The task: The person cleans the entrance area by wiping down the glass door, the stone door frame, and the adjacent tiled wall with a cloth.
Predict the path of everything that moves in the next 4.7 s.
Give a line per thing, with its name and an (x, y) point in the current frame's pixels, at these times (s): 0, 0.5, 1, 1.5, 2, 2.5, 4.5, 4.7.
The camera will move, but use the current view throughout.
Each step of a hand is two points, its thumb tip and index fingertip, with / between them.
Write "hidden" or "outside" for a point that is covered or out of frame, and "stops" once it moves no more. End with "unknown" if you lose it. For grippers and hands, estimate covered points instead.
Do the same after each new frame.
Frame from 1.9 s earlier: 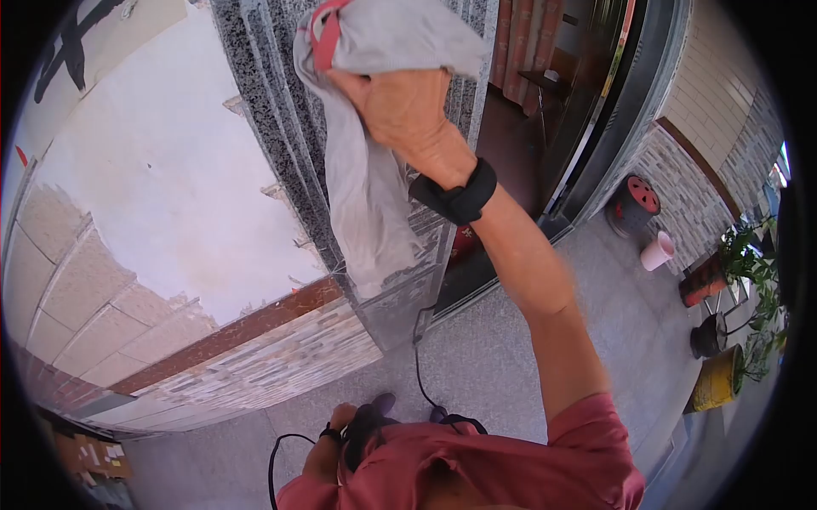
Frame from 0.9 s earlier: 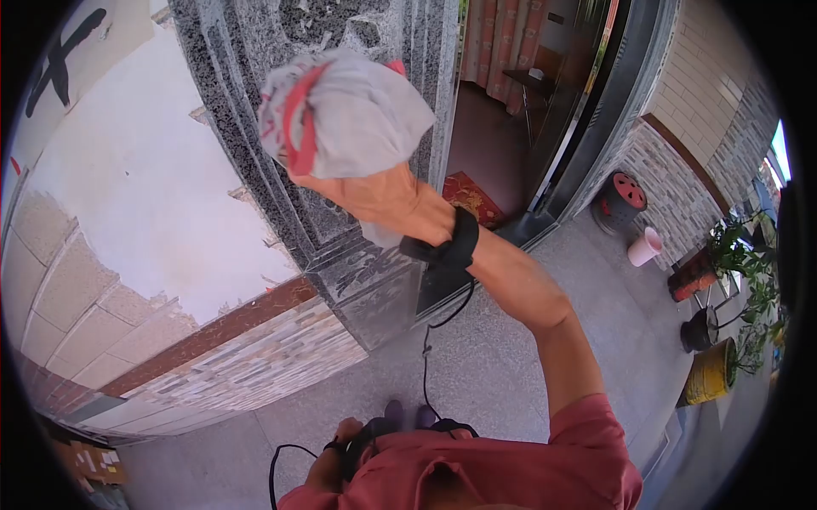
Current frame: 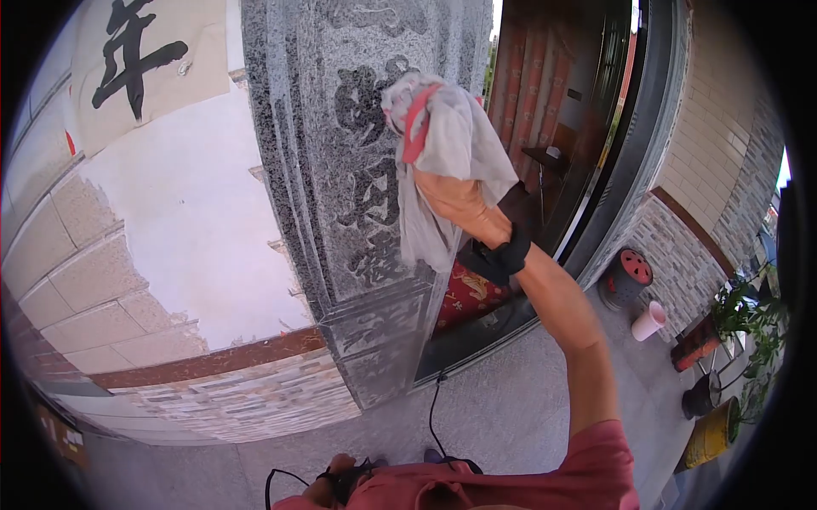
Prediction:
gray cloth with red trim: (440, 147) (394, 144) (435, 120) (385, 23) (347, 169) (368, 297) hidden hidden
left hand: (354, 468)/(349, 465) (355, 467)/(353, 466) (350, 467)/(348, 467) (348, 460)/(347, 460) (360, 444)/(361, 440) (334, 353)/(313, 318) unknown
right hand: (408, 155)/(412, 122) (405, 77)/(397, 53) (431, 68)/(443, 45) outside (329, 159)/(325, 135) (356, 317)/(347, 285) unknown

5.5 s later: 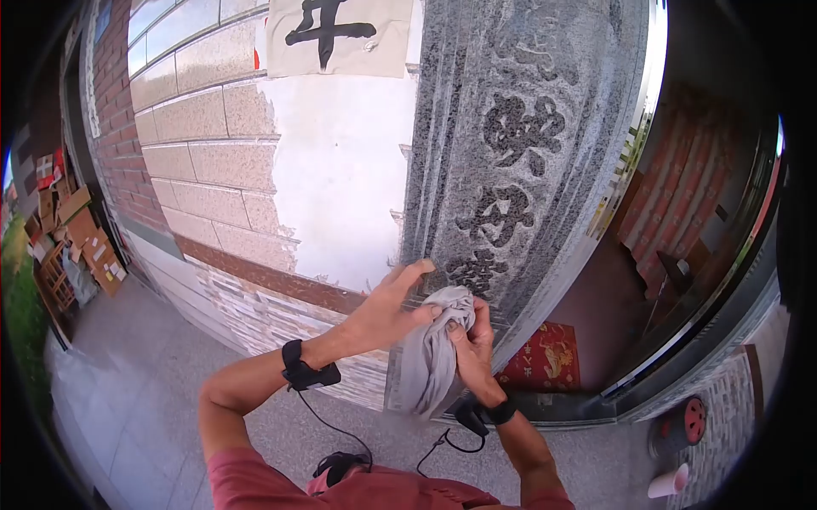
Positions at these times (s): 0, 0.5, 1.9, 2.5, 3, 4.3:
gray cloth with red trim: (437, 347) (376, 217) (295, 172) (403, 274) (425, 250) outside
left hand: (431, 309)/(437, 276) (384, 180)/(390, 147) (310, 100)/(304, 85) (427, 218)/(443, 200) (426, 215)/(435, 216) outside
right hand: (446, 323)/(454, 298) (443, 281)/(445, 255) (451, 279)/(446, 262) (438, 295)/(436, 276) (437, 274)/(448, 243) (499, 255)/(501, 245)

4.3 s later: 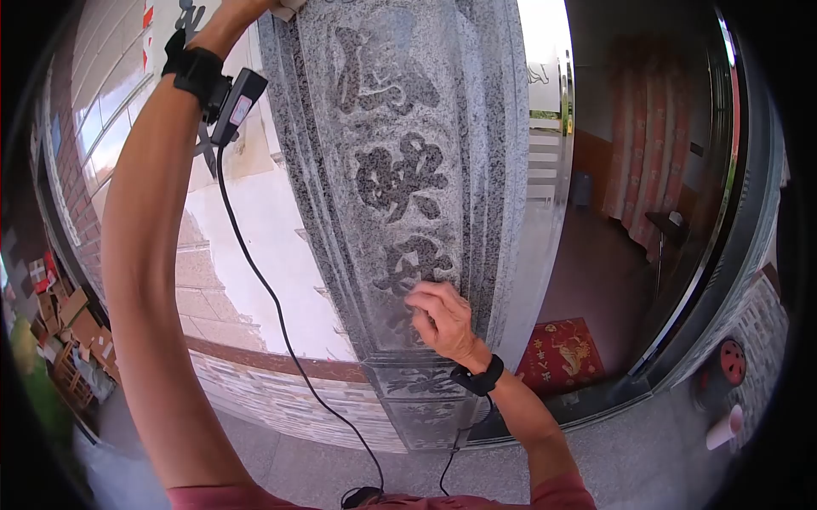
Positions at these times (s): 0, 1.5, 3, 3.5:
gray cloth with red trim: (288, 6) hidden (409, 92) (477, 233)
left hand: outside outside (495, 24)/(490, 19) (449, 249)/(464, 237)
right hand: (421, 307)/(414, 299) (431, 318)/(431, 309) outside outside

